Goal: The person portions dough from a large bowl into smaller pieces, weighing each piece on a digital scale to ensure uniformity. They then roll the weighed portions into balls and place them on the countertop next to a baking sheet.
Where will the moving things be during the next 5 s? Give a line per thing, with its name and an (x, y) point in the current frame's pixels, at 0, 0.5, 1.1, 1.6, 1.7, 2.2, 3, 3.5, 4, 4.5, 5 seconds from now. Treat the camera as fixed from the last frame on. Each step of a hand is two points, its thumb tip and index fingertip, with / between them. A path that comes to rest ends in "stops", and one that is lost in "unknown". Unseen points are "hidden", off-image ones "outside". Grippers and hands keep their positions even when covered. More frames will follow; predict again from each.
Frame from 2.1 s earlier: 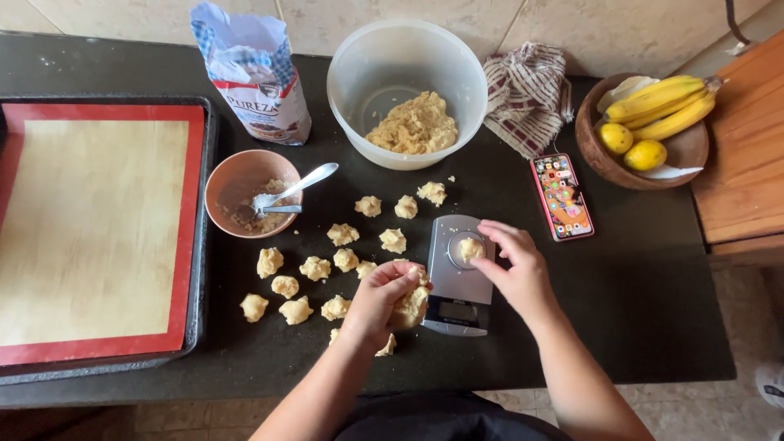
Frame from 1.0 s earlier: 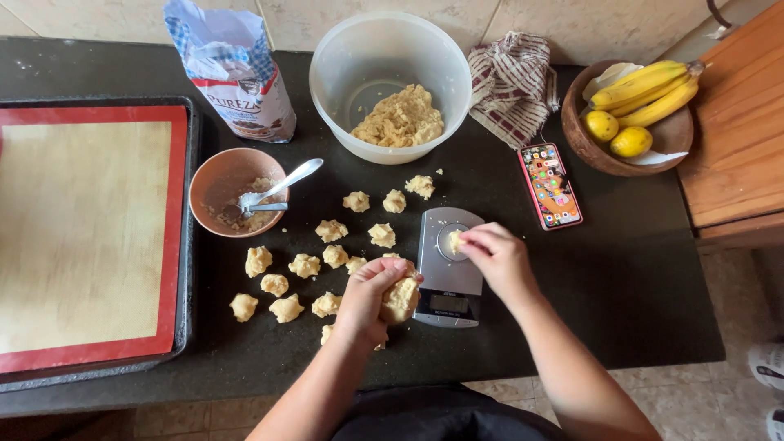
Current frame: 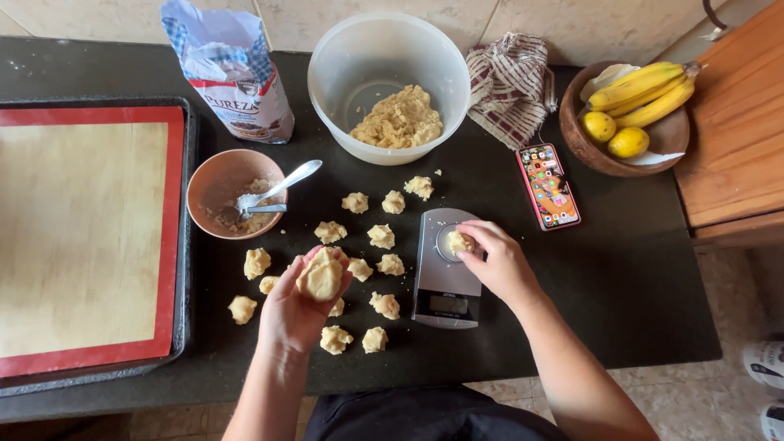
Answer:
large lump of dough: (321, 277) (367, 277) (398, 288) (405, 296) (395, 297) (370, 281) (398, 298) (396, 296) (367, 277) (386, 282) (392, 289)
small dough portion: (459, 243) (461, 190) stops
small dough portion: hidden hidden hidden (455, 264) (465, 244) (459, 243) stops
left hand: (303, 258)/(321, 251) (362, 275)/(369, 251) (413, 290)/(407, 269) (413, 287)/(415, 277) (403, 285)/(404, 275) (355, 280)/(372, 257) (421, 285)/(419, 284) (414, 279)/(413, 279) (362, 256)/(375, 254) (387, 271)/(393, 259) (392, 272)/(403, 268)
right hand: (460, 252)/(458, 229) (459, 198)/(461, 180) (414, 304)/(402, 282) (449, 277)/(450, 253) (454, 258)/(464, 236) (477, 238)/(485, 219) (410, 299)/(402, 282) (469, 249)/(471, 235) (485, 240)/(482, 230) (452, 261)/(449, 255) (453, 251)/(450, 234)

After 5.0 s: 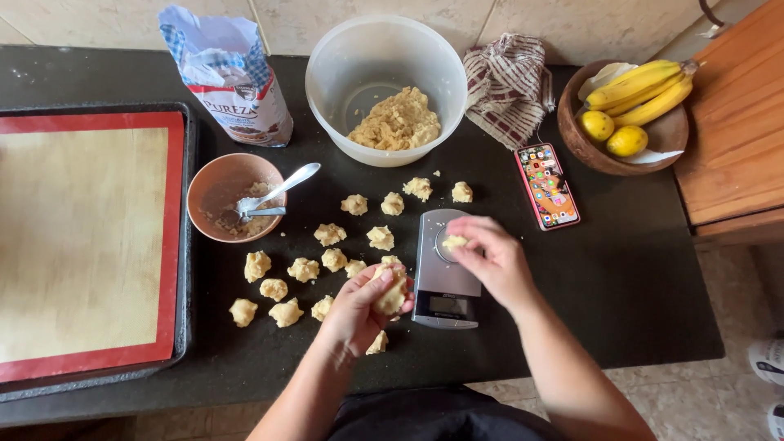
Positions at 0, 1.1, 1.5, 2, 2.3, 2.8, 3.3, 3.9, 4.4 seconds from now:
large lump of dough: (390, 289) (408, 291) (406, 293) (363, 286) (375, 299) (403, 300) (390, 302) (362, 294) (374, 284)
small dough portion: (454, 243) (493, 207) stops
small dough portion: hidden (434, 285) (443, 245) (452, 244) (449, 246) (428, 276) (458, 237) stops
left hand: (390, 272)/(401, 268) (421, 282)/(416, 279) (412, 283)/(412, 277) (359, 257)/(369, 267) (385, 267)/(386, 278) (426, 282)/(420, 282) (401, 287)/(399, 284) (367, 274)/(362, 268) (363, 270)/(376, 262)
right hand: (450, 250)/(448, 233) (418, 299)/(414, 280) (443, 254)/(436, 228) (490, 235)/(492, 210) (458, 255)/(441, 228) (425, 289)/(418, 264) (450, 250)/(452, 228) (489, 233)/(497, 209) (453, 249)/(451, 229)

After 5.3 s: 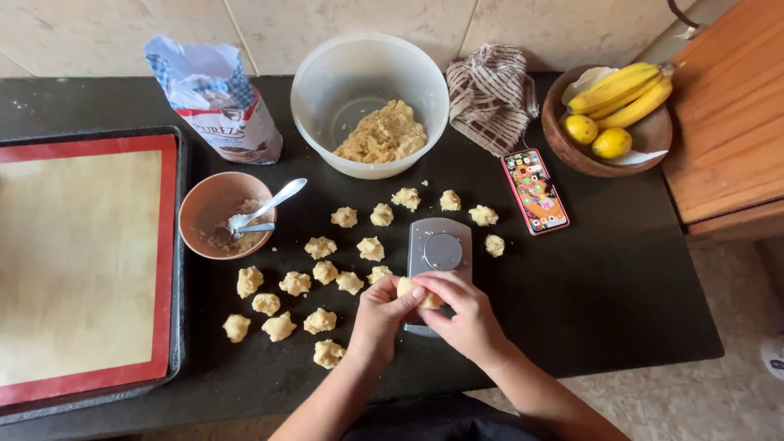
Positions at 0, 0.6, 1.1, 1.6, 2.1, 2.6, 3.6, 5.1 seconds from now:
large lump of dough: (416, 293) (391, 288) (343, 283) (365, 355) (390, 342) (397, 304) hidden (345, 250)
left hand: (424, 288)/(416, 290) (394, 280)/(396, 281) (332, 280)/(341, 272) (368, 345)/(372, 342) (387, 333)/(395, 323) (395, 296)/(404, 290) (376, 252)/(377, 235) (344, 254)/(348, 233)
right hand: (418, 301)/(414, 280) (438, 253)/(443, 232) (478, 242)/(479, 227) (363, 357)/(359, 337) (389, 345)/(388, 327) (440, 249)/(438, 236) (473, 254)/(471, 237) (474, 235)/(471, 218)

